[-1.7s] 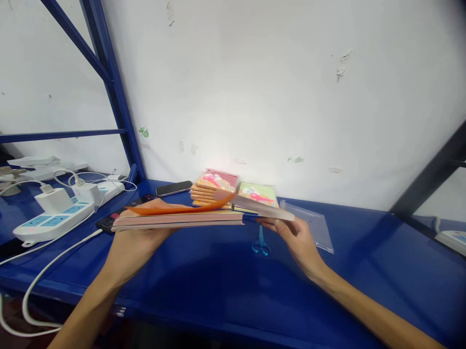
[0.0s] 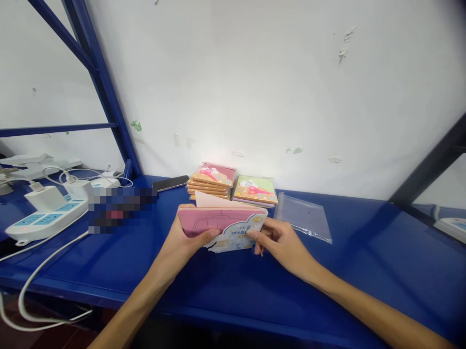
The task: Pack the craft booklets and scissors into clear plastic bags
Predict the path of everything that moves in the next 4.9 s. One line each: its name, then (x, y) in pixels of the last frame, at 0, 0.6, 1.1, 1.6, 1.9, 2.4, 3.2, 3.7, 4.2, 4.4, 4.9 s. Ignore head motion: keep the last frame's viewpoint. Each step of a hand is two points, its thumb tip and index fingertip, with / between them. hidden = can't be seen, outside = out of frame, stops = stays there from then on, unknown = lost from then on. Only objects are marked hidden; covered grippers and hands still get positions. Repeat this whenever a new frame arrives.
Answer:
pink paper booklet with car outline: (217, 225) (219, 227) (219, 226) (222, 228) (225, 229) (226, 230) (209, 235) (182, 225) (182, 219) (185, 218) (187, 218)
pale blue printed cover card: (239, 236) (240, 236) (240, 243) (240, 239) (244, 239) (245, 237) (237, 240) (206, 228) (203, 221) (206, 221) (208, 220)
clear plastic bag: (304, 216) (304, 216) (304, 216) (304, 216) (304, 216) (304, 216) (311, 197) (280, 246) (272, 249) (275, 250) (270, 250)
left hand: (220, 227)/(202, 212) (223, 225)/(213, 211) (221, 226)/(215, 216) (227, 228)/(217, 215) (232, 236)/(223, 220) (230, 236)/(226, 223) (219, 231)/(216, 210) (196, 220)/(191, 211) (191, 213)/(189, 200) stops
right hand: (248, 233)/(241, 226) (247, 233)/(240, 230) (254, 232)/(265, 190) (252, 234)/(250, 209) (250, 237)/(257, 199) (308, 186)/(310, 194) (323, 169)/(329, 172) (282, 194)/(278, 205) (282, 197)/(276, 207) (284, 195)/(276, 206) (277, 198)/(273, 211)

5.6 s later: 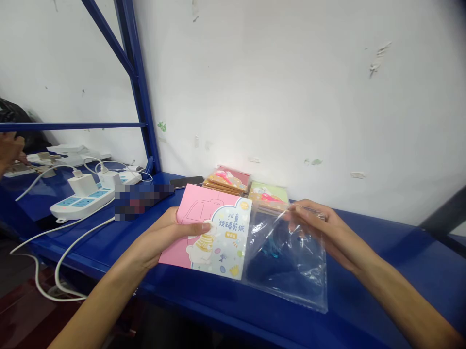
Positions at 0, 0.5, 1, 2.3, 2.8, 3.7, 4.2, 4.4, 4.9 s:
pink paper booklet with car outline: (205, 231) (206, 235) (208, 233) (255, 205) (249, 246) (227, 235) stops
pale blue printed cover card: (224, 242) (225, 247) (227, 244) (253, 233) (246, 266) (223, 253) stops
clear plastic bag: (287, 256) (287, 257) (283, 257) (256, 254) (247, 253) (227, 238) stops
blue scissors: (273, 246) (273, 246) hidden hidden hidden (279, 211) (252, 215) (241, 209) (235, 216)
left hand: (212, 226)/(214, 209) (211, 229)/(216, 214) (211, 227)/(217, 209) (234, 236)/(207, 193) (237, 229)/(233, 227) (218, 217)/(216, 215) (220, 221)/(220, 211) stops
right hand: (294, 206)/(287, 214) (296, 207)/(288, 213) (287, 210)/(279, 215) (275, 235)/(263, 227) (268, 242)/(259, 231) (283, 220)/(283, 224) (267, 222)/(262, 221) (260, 201)/(251, 203) (253, 204)/(244, 210)

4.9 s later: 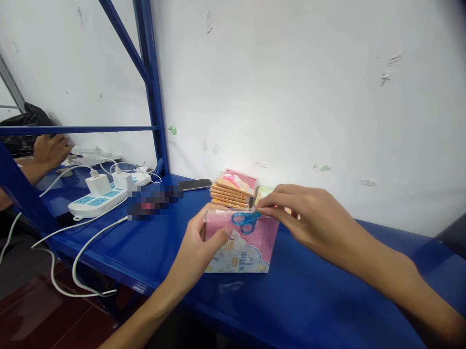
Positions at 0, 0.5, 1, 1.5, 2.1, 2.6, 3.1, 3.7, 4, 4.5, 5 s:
pink paper booklet with car outline: (240, 238) (240, 240) (248, 271) (250, 278) (251, 280) (255, 280) (256, 281) (258, 281) (253, 280) (252, 279) (249, 259)
pale blue printed cover card: (236, 257) (238, 259) (248, 298) (251, 301) (252, 301) (255, 305) (257, 305) (259, 305) (254, 303) (252, 304) (254, 278)
clear plastic bag: (240, 240) (239, 242) (248, 277) (250, 283) (250, 285) (254, 286) (255, 286) (257, 286) (252, 285) (251, 285) (249, 264)
blue scissors: (248, 219) (237, 259) (245, 294) (246, 293) (247, 293) (248, 295) (250, 299) (252, 302) (248, 293) (248, 294) (249, 270)
left hand: (236, 225)/(233, 215) (234, 226)/(234, 213) (242, 239)/(235, 241) (235, 244)/(235, 243) (238, 246)/(246, 251) (250, 259)/(259, 260) (253, 267)/(259, 262) (258, 269)/(269, 261) (238, 248)/(245, 252) (232, 239)/(236, 243) (233, 224)/(229, 224)
right hand: (266, 208)/(257, 213) (257, 221)/(243, 218) (270, 236)/(266, 242) (269, 243)/(261, 244) (278, 250)/(267, 248) (277, 252)/(260, 250) (281, 249)/(263, 250) (277, 247)/(262, 251) (290, 247)/(277, 252) (274, 236)/(274, 244) (273, 259)/(258, 247)

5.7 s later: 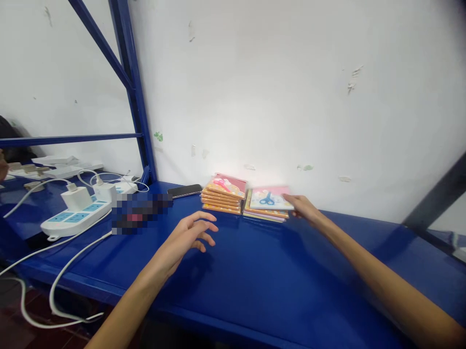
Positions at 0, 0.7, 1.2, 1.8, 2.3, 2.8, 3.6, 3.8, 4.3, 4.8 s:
pink paper booklet with car outline: (259, 222) (268, 198) stops
clear plastic bag: (259, 225) (268, 200) stops
red paper booklet: (228, 185) (228, 185) (250, 197) (263, 255) (264, 256) (257, 236) (259, 239) (258, 239) (234, 238) (233, 229)
orange rabbit cover card: (222, 188) (223, 188) (254, 208) (278, 268) (276, 266) (269, 242) (270, 245) (269, 244) (246, 245) (245, 233)
pink scissors: (222, 184) (222, 184) (245, 206) (278, 266) (277, 266) (266, 242) (269, 244) (267, 244) (244, 246) (244, 233)
clear plastic bag: (226, 186) (226, 186) (250, 199) (265, 258) (267, 257) (261, 237) (264, 240) (263, 240) (294, 239) (363, 264)
left hand: (215, 221)/(215, 221) (202, 217)/(203, 216) (209, 219)/(207, 207) (237, 238)/(230, 233) (243, 247)/(241, 245) (235, 236)/(229, 235) (242, 239)/(233, 240) (243, 241)/(237, 237) (222, 239)/(215, 230) (218, 233)/(212, 224)

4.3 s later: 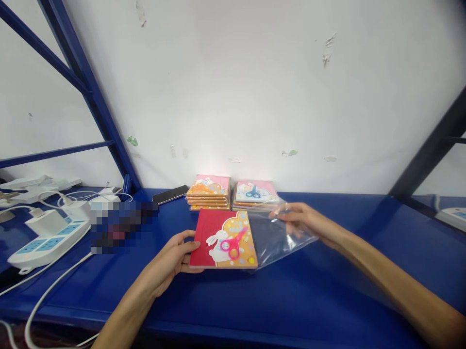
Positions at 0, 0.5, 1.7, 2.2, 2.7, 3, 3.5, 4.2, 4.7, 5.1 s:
red paper booklet: (220, 239) (220, 232) (237, 246) (184, 241) (183, 244) (187, 244) (167, 260) stops
orange rabbit cover card: (235, 243) (234, 231) hidden (249, 232) (249, 237) (249, 237) (251, 237) (259, 240) (262, 244) (262, 244)
pink scissors: (234, 244) (232, 231) hidden (249, 235) (224, 243) stops
clear plastic bag: (280, 233) (362, 253) stops
pink paper booklet with pumpkin outline: (211, 184) (211, 184) (211, 184) (211, 184) (211, 184) (211, 184) (211, 184) (211, 184) (213, 188) (223, 220)
orange rabbit cover card: (205, 188) (205, 188) (205, 188) (205, 188) (205, 188) (205, 188) (205, 188) (205, 188) (206, 193) (214, 230)
clear plastic bag: (209, 186) (209, 186) (209, 186) (209, 186) (209, 186) (209, 186) (209, 186) (209, 186) (211, 191) (222, 223)
left hand: (207, 243)/(201, 234) (203, 238)/(197, 229) (215, 244)/(210, 231) (171, 236)/(168, 224) (173, 236)/(176, 235) (168, 234)/(162, 225) (227, 264)/(230, 245) (209, 215)/(216, 199) (207, 204)/(215, 196) (205, 239)/(221, 227)
right hand: (277, 215)/(272, 217) (313, 191)/(327, 202) unknown

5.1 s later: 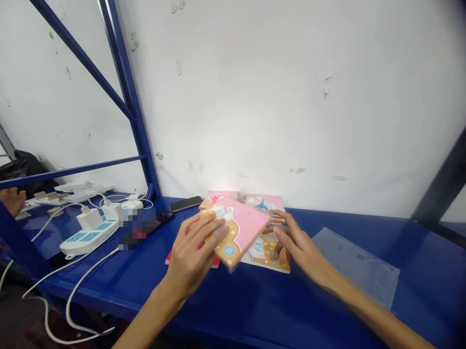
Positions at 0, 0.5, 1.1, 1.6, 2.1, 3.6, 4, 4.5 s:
pink paper booklet with pumpkin outline: (232, 229) (242, 269) (258, 263) (274, 235) (276, 224) (250, 249) (257, 254) (258, 274)
orange rabbit cover card: (222, 238) (227, 272) (236, 264) (255, 233) (260, 223) (256, 269) (271, 263) hidden
clear plastic bag: (230, 231) (240, 273) (253, 268) (214, 246) (195, 212) (194, 223) stops
orange scissors: hidden (217, 243) (230, 239) (249, 223) (255, 220) hidden hidden hidden
left hand: (215, 239)/(229, 230) (216, 269)/(231, 263) (216, 260)/(231, 250) (194, 240)/(206, 233) (171, 230)/(184, 211) (229, 253)/(233, 247) (239, 258)/(245, 267) (230, 269)/(218, 282)
right hand: (275, 228)/(268, 213) (269, 237)/(265, 248) (269, 245)/(258, 243) (282, 223)/(278, 224) (286, 216)/(295, 228) (291, 213)/(264, 240) (274, 231)/(266, 236) unknown

